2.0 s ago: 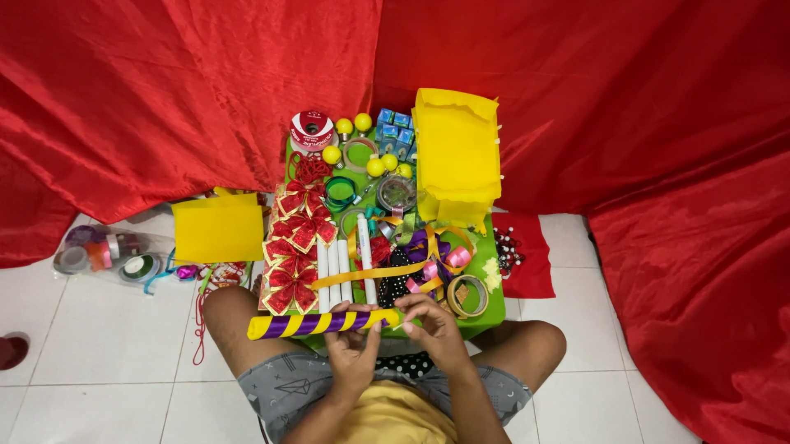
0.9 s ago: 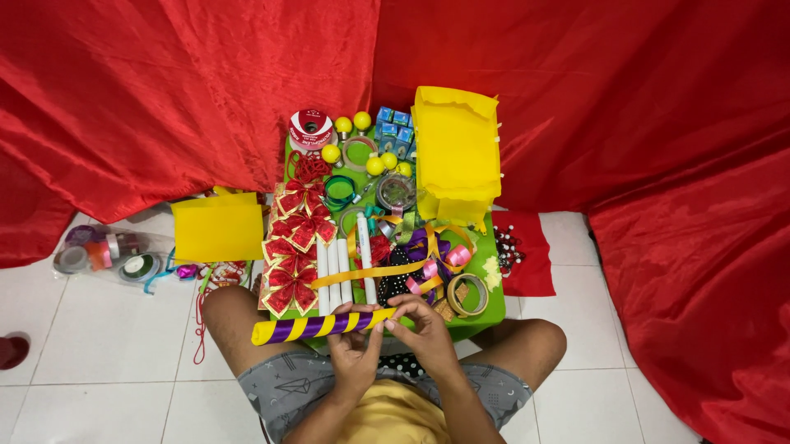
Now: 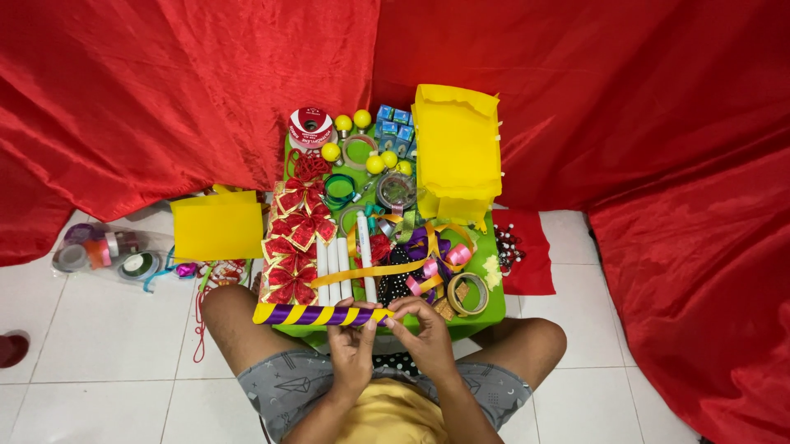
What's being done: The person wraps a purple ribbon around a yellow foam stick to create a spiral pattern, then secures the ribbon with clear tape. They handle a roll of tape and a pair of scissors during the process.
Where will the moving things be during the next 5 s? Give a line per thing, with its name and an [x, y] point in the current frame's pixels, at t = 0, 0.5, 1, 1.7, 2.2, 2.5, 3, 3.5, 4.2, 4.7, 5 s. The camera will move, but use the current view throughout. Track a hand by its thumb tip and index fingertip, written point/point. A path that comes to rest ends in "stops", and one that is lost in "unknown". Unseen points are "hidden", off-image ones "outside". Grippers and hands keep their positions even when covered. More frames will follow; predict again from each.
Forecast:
yellow stick with purple ribbon spiral: [326, 316] [328, 313] [333, 314] [343, 308] [344, 292] [354, 292] [323, 266] [309, 260] [311, 254] [309, 263] [309, 266]
left hand: [371, 323]/[354, 301] [378, 324]/[357, 300] [378, 326]/[362, 302] [382, 325]/[369, 299] [382, 314]/[367, 291] [385, 318]/[370, 295] [333, 293]/[324, 266] [317, 283]/[301, 258] [315, 284]/[304, 265] [299, 294]/[299, 282] [297, 292]/[299, 283]
right hand: [387, 320]/[394, 320] [389, 320]/[395, 317] [390, 326]/[398, 308] [397, 313]/[399, 309] [392, 327]/[393, 308] [389, 334]/[392, 312] [399, 327]/[404, 303] [408, 315]/[407, 309] [446, 234]/[447, 227] [464, 177]/[466, 175] [466, 167]/[470, 163]

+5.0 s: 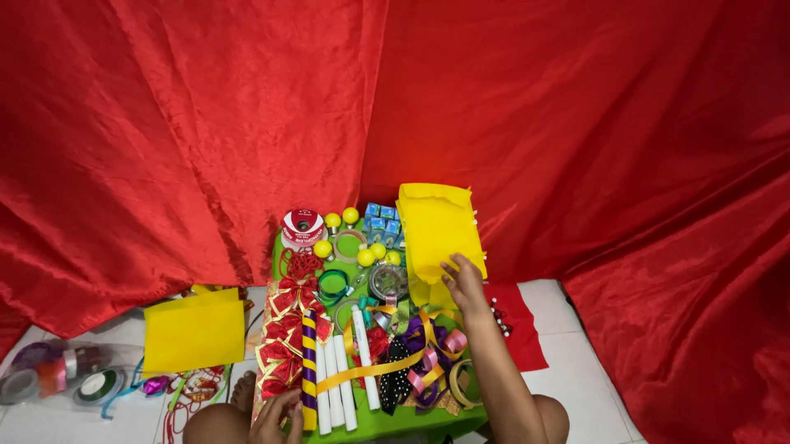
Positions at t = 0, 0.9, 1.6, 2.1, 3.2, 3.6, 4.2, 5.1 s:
yellow fabric sheet: [442, 237] [435, 391] outside outside outside outside [379, 408] [364, 413]
left hand: [299, 403]/[300, 392] [360, 418]/[387, 399] [407, 425]/[397, 405] outside outside outside [348, 433]/[347, 428] [328, 428]/[325, 431]
right hand: [452, 256]/[454, 252] [476, 409]/[485, 405] [479, 424]/[484, 412] outside [464, 393]/[459, 394] [494, 342]/[501, 342] [480, 360]/[492, 348] [417, 380]/[413, 377]

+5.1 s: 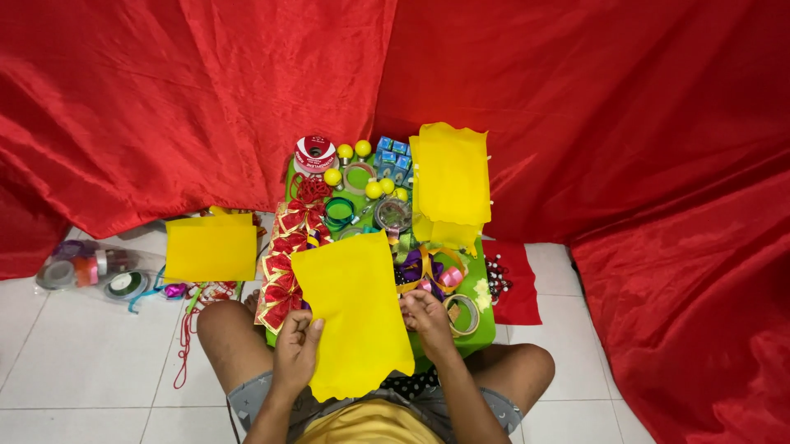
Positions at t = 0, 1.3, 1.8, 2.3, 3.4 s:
yellow fabric sheet: [353, 314] [354, 298] [351, 298] [307, 304] [238, 315]
left hand: [320, 323]/[317, 326] [356, 332]/[348, 349] [346, 332]/[343, 340] [273, 318]/[268, 304] [204, 338]/[185, 309]
right hand: [407, 298]/[404, 297] [364, 336]/[367, 343] [391, 323]/[389, 328] [485, 285]/[487, 284] [458, 297]/[480, 283]

